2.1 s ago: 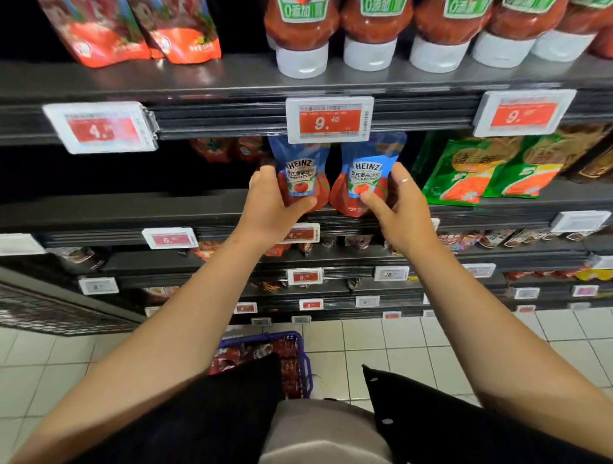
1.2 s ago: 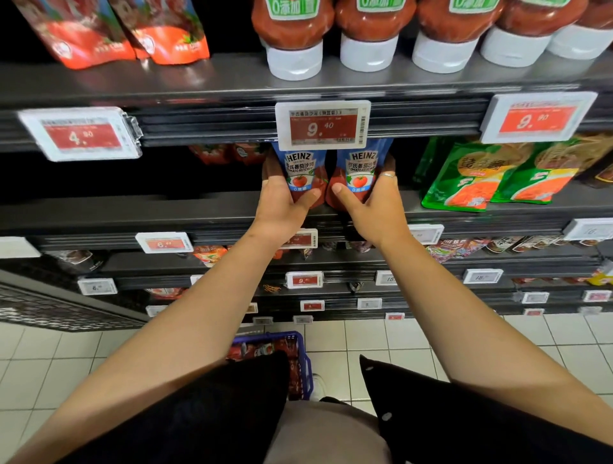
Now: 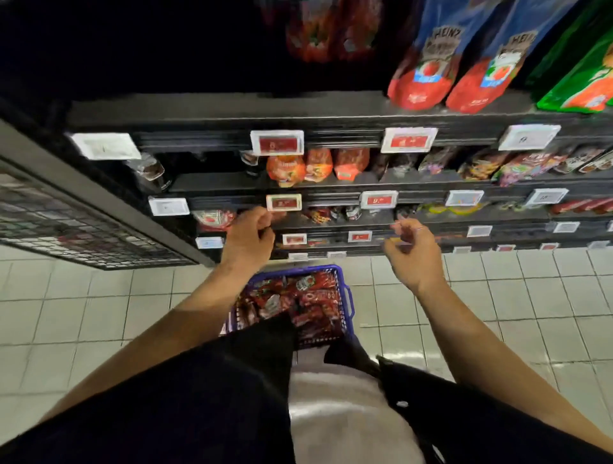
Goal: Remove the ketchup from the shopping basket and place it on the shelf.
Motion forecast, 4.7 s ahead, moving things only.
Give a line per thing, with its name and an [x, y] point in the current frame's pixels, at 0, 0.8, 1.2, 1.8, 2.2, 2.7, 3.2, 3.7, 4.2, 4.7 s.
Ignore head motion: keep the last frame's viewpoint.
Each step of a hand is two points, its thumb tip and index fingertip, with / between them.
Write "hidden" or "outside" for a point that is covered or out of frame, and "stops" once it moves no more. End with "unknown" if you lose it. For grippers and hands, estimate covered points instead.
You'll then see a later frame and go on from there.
red Heinz ketchup pouch: hidden [255, 304] [256, 305] [258, 305] [252, 284] [201, 195] outside outside outside outside
red Heinz ketchup pouch: hidden [295, 316] [294, 317] [302, 307] [298, 276] [288, 196] outside outside outside outside
left hand: [265, 231]/[270, 224] [243, 349]/[240, 349] unknown
right hand: [382, 242]/[390, 230] [307, 356]/[311, 349] [305, 327]/[298, 311] [297, 310]/[297, 308] [288, 283]/[286, 278] [267, 180]/[270, 193] outside unknown

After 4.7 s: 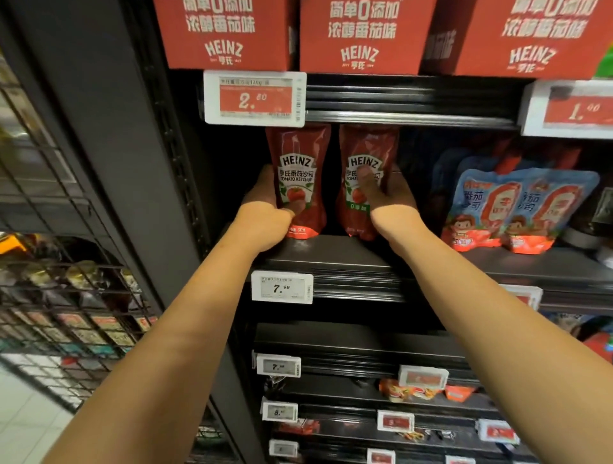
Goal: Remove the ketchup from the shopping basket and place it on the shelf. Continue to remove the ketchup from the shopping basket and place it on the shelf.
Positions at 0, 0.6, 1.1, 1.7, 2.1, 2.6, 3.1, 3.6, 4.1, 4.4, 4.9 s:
red Heinz ketchup pouch: [298, 178] [301, 168] [297, 161] [291, 147] [287, 136] [287, 127] [285, 123] [287, 137] stops
red Heinz ketchup pouch: [365, 180] [359, 175] [349, 163] [332, 152] [319, 138] [318, 131] [312, 127] [314, 138] stops
left hand: [301, 202]/[287, 174] [321, 214]/[274, 151] [307, 200]/[273, 144] [307, 190]/[273, 144] [305, 164]/[266, 129] [301, 160]/[276, 122] [295, 154]/[270, 134] [295, 151]/[285, 144] [310, 209]/[309, 196] [316, 384]/[332, 377] outside
right hand: [360, 168]/[364, 166] [352, 204]/[380, 170] [341, 194]/[361, 171] [326, 192]/[346, 163] [314, 168]/[345, 137] [317, 152]/[335, 126] [317, 160]/[328, 142] [365, 184]/[372, 181] [453, 299]/[462, 281] outside outside

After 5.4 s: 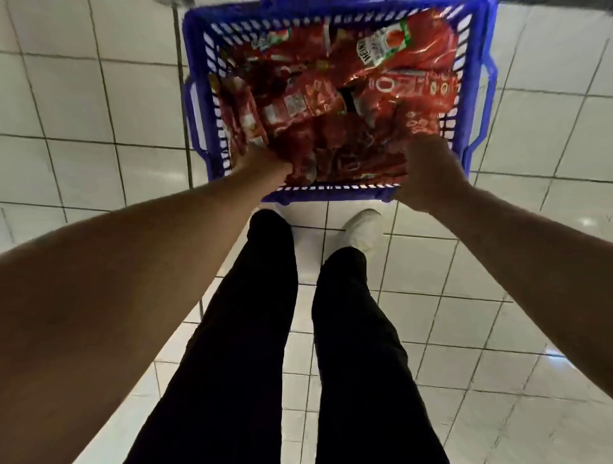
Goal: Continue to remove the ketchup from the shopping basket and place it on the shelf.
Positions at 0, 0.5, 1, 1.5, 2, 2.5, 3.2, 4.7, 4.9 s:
red Heinz ketchup pouch: [249, 124] [247, 130] [241, 8] hidden hidden hidden hidden hidden hidden
red Heinz ketchup pouch: [374, 165] [359, 164] [579, 15] hidden hidden hidden hidden hidden hidden
left hand: [292, 162]/[269, 147] [275, 158]/[250, 147] [272, 49]/outside unknown
right hand: [387, 192]/[394, 153] [376, 169]/[379, 150] [590, 74]/[502, 35] unknown

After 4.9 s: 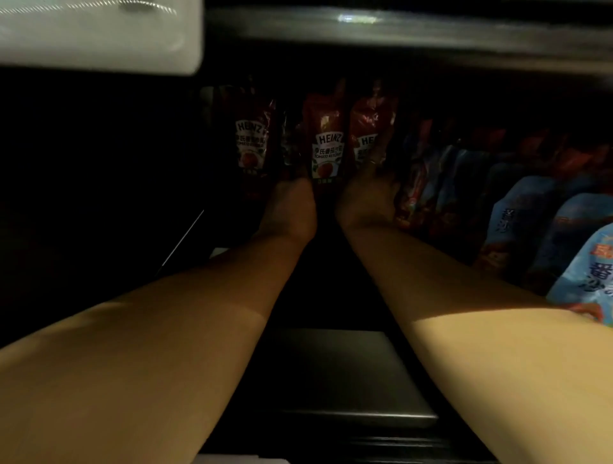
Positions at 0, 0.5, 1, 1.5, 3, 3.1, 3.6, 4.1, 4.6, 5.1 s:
red Heinz ketchup pouch: [327, 148] [330, 146] [328, 133] [335, 153] stops
left hand: [303, 188]/[302, 179] [307, 188]/[307, 169] [317, 186]/[307, 167] [300, 190]/[268, 154] [189, 462]/[223, 459] outside outside outside outside outside
right hand: [349, 173]/[392, 140] [327, 184]/[365, 141] [319, 186]/[325, 152] [329, 197]/[354, 165] outside outside outside outside outside outside

